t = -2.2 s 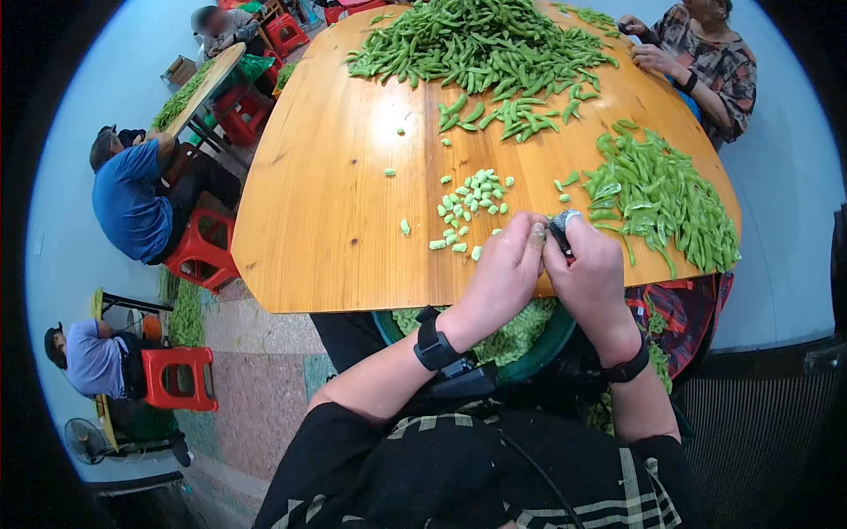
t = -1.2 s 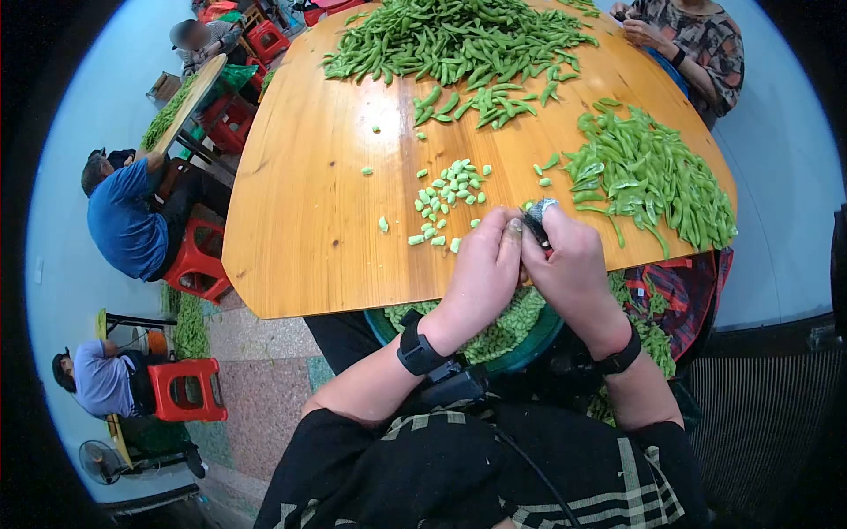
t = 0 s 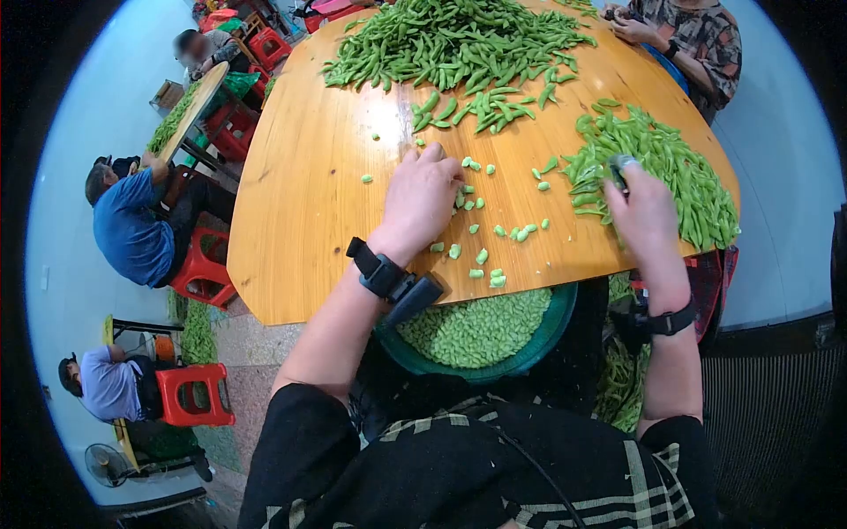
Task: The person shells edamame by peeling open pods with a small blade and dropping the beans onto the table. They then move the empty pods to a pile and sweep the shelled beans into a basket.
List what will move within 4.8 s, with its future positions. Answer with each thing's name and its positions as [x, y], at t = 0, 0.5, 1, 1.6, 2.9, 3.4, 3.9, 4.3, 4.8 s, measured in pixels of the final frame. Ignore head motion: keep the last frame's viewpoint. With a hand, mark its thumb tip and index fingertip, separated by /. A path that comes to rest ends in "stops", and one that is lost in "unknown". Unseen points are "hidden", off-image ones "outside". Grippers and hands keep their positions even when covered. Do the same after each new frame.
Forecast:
small knife with turquoise handle: [622, 183] [558, 198] [643, 243] [554, 257] [532, 269] [538, 272] [638, 243] [565, 252] [548, 278]
green edamame pod: hidden [423, 117] [414, 105] [507, 185] [489, 205] [495, 210] hidden hidden hidden
green edamame pod: hidden hidden hidden [448, 138] [448, 138] [448, 138] [446, 131] [486, 164] [506, 208]
left hand: [455, 184]/[456, 179] [513, 189]/[514, 190] [429, 121]/[420, 121] [508, 205]/[511, 177] [489, 211]/[512, 198] [482, 214]/[515, 200] [436, 159]/[457, 140] [485, 177]/[487, 155] [505, 229]/[515, 191]
right hand: [609, 181]/[621, 181] [536, 198]/[541, 204] [635, 207]/[628, 193] [528, 222]/[518, 225] [513, 232]/[499, 229] [520, 233]/[507, 224] [631, 210]/[624, 194] [554, 215]/[542, 209] [524, 243]/[511, 238]

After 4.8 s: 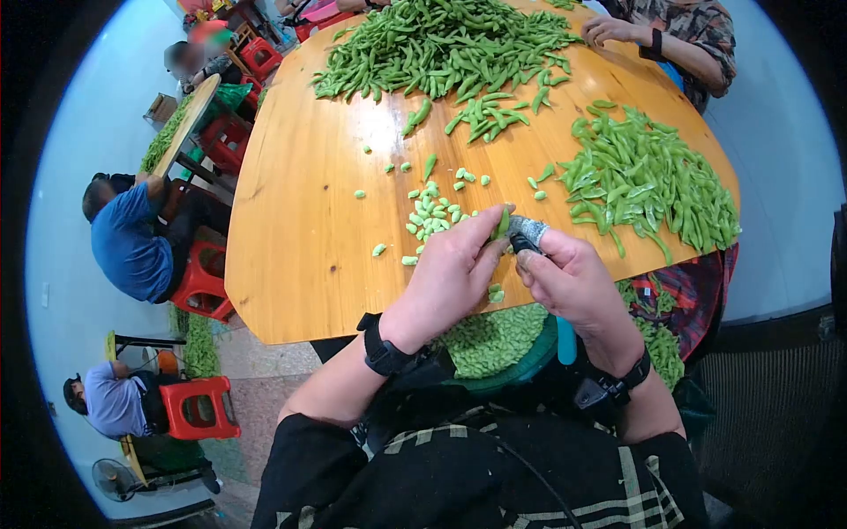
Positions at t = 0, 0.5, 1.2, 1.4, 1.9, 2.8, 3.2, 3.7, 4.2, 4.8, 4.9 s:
small knife with turquoise handle: [547, 294] [556, 289] [528, 279] [528, 276] [570, 268] [552, 288] [547, 297] [538, 307] [534, 308] [538, 300] [558, 280]
green edamame pod: [502, 224] [492, 233] [485, 221] [483, 214] [533, 200] hidden hidden hidden hidden hidden hidden
short green edamame pod: [429, 167] [429, 167] [429, 167] [429, 167] [429, 167] [502, 223] [507, 232] [496, 235] [487, 237] [490, 229] [518, 212]
left hand: [502, 245]/[510, 205] [480, 230]/[504, 209] [474, 216]/[497, 211] [481, 223]/[492, 233] [461, 219]/[471, 220] [494, 226]/[499, 216] [502, 247]/[503, 222] [499, 247]/[501, 234] [480, 228]/[496, 230] [486, 236]/[490, 223] [468, 235]/[481, 223]
right hand: [521, 259]/[507, 254] [523, 245]/[513, 251] [505, 236]/[493, 237] [507, 233]/[496, 232] [556, 219]/[542, 213] [524, 250]/[517, 255] [526, 256]/[522, 264] [517, 258]/[512, 265] [509, 257]/[499, 258] [510, 257]/[495, 244] [540, 233]/[526, 214]

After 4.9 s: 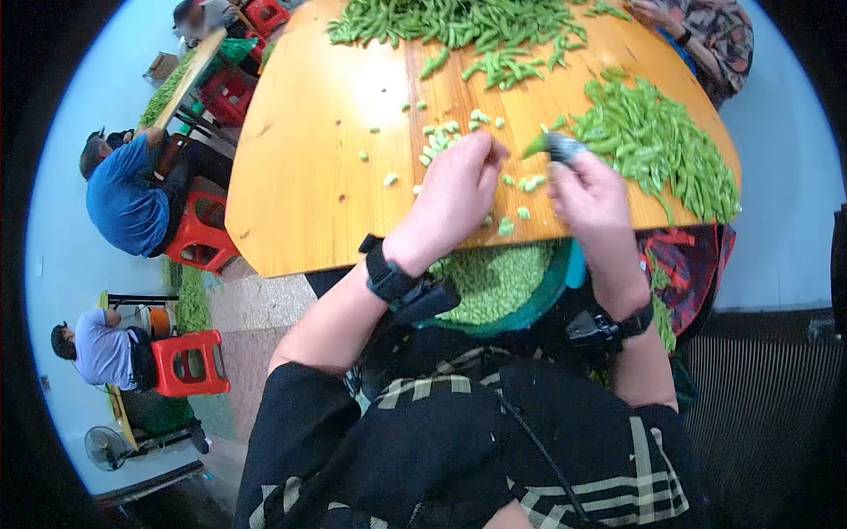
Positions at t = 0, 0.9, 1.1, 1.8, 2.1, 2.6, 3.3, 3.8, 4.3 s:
small knife with turquoise handle: [569, 214] [584, 191] [558, 190] [562, 231] [578, 227] [561, 221] [632, 190] [584, 228] [577, 238]
green edamame pod: [439, 58] [449, 102] [488, 127] [518, 164] [511, 172] [510, 158] [604, 144] hidden hidden
green edamame pod: [429, 67] [474, 105] [504, 154] hidden hidden hidden hidden [511, 150] [530, 168]
left hand: [485, 164]/[497, 155] [450, 110]/[447, 103] [485, 141]/[485, 118] [521, 182]/[517, 155] [499, 166]/[516, 153] [513, 160]/[526, 150] [499, 169]/[501, 156] [508, 168]/[494, 162] [529, 193]/[531, 162]
right hand: [554, 167]/[542, 150] [565, 152]/[546, 137] [532, 146]/[511, 144] [541, 183]/[529, 182] [546, 178]/[536, 182] [535, 173]/[525, 172] [624, 141]/[615, 138] [569, 178]/[556, 166] [555, 192]/[550, 203]

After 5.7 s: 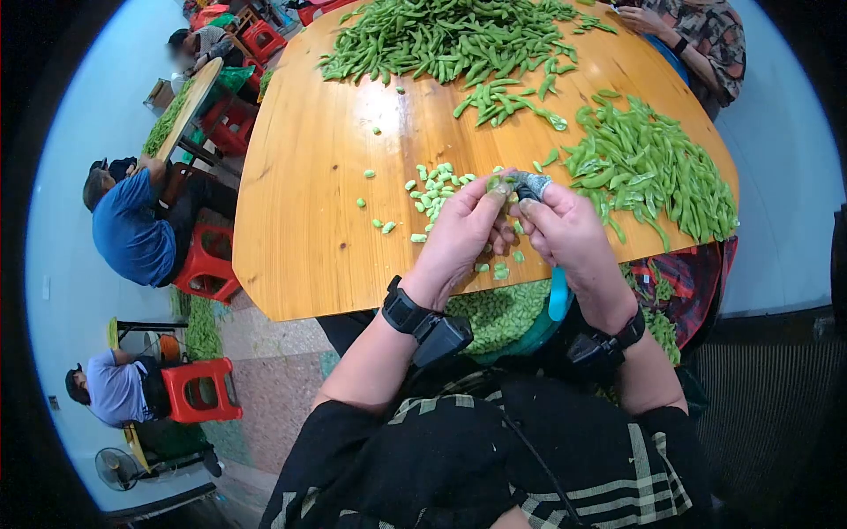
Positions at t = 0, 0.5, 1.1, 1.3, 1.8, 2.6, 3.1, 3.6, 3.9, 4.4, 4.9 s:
small knife with turquoise handle: [551, 254] [542, 259] [573, 248] [662, 245] [568, 350] [571, 368] [558, 376] [544, 368] [555, 362] [530, 319] [591, 310]
green edamame pod: [503, 183] [498, 195] [538, 170] hidden hidden hidden hidden hidden hidden hidden hidden
left hand: [501, 190]/[517, 177] [485, 196]/[506, 186] [476, 198]/[494, 182] [444, 199]/[458, 182] [430, 200]/[439, 188] [428, 299]/[441, 290] [426, 300]/[442, 288] [420, 300]/[434, 289] [415, 301]/[429, 289] [372, 208]/[346, 182] [404, 320]/[397, 258]
right hand: [525, 203]/[509, 197] [519, 211]/[506, 208] [561, 189]/[547, 173] [656, 203]/[655, 196] [560, 355]/[567, 345] [556, 345]/[550, 337] [532, 358]/[525, 351] [538, 374]/[538, 362] [544, 372]/[544, 361] [518, 326]/[516, 309] [579, 320]/[572, 312]

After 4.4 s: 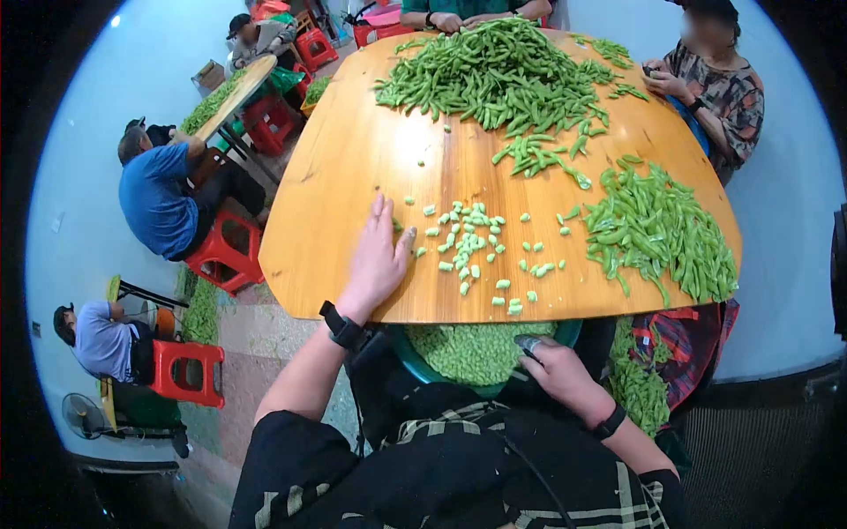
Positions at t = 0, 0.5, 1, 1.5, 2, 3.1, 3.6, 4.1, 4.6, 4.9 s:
small knife with turquoise handle: [533, 356] [591, 352] [576, 232] [576, 232] [598, 285] [598, 281] [572, 261] [525, 306] [586, 312] [606, 293]
pile of shelled edamame beans: [468, 235] [468, 235] [468, 235] [468, 235] [483, 255] [490, 258] [488, 259] [501, 313] hidden hidden
left hand: [409, 231]/[388, 203] [423, 335]/[427, 278] [296, 254]/[311, 231] [436, 164]/[442, 155] [492, 206]/[505, 188] [513, 193]/[520, 187] [444, 262]/[442, 219] [512, 318]/[517, 273] [527, 277]/[542, 249] [564, 291]/[573, 275]
right hand: [522, 360]/[522, 345] [579, 359]/[574, 352] [578, 238]/[572, 226] [568, 237]/[559, 214] [580, 261]/[571, 244] [583, 262]/[575, 243] [550, 240]/[544, 225] [523, 315]/[520, 299] [571, 322]/[565, 295] [593, 293]/[592, 278]

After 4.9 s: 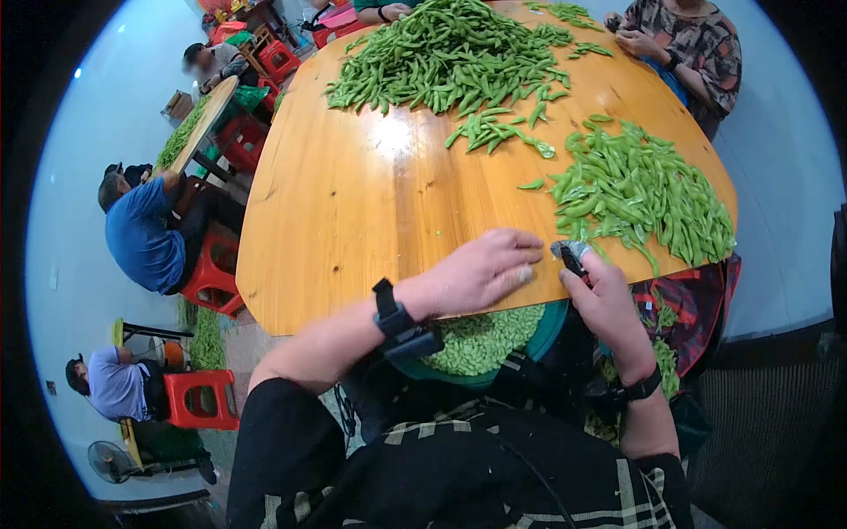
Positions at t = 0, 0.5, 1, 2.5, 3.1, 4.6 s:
small knife with turquoise handle: [580, 271] [577, 279] [579, 273] [532, 259] [544, 251] [529, 256]
green edamame pod: hidden hidden [493, 125] [489, 195] [496, 203] [491, 197]
left hand: [528, 276]/[539, 256] [492, 283]/[495, 275] [488, 140]/[494, 132] [491, 210]/[494, 194] [487, 196]/[510, 195] [489, 212]/[504, 187]
right hand: [564, 274]/[562, 256] [554, 255]/[540, 239] [557, 255]/[543, 233] [506, 217]/[498, 216] [520, 204]/[518, 208] [506, 219]/[498, 220]

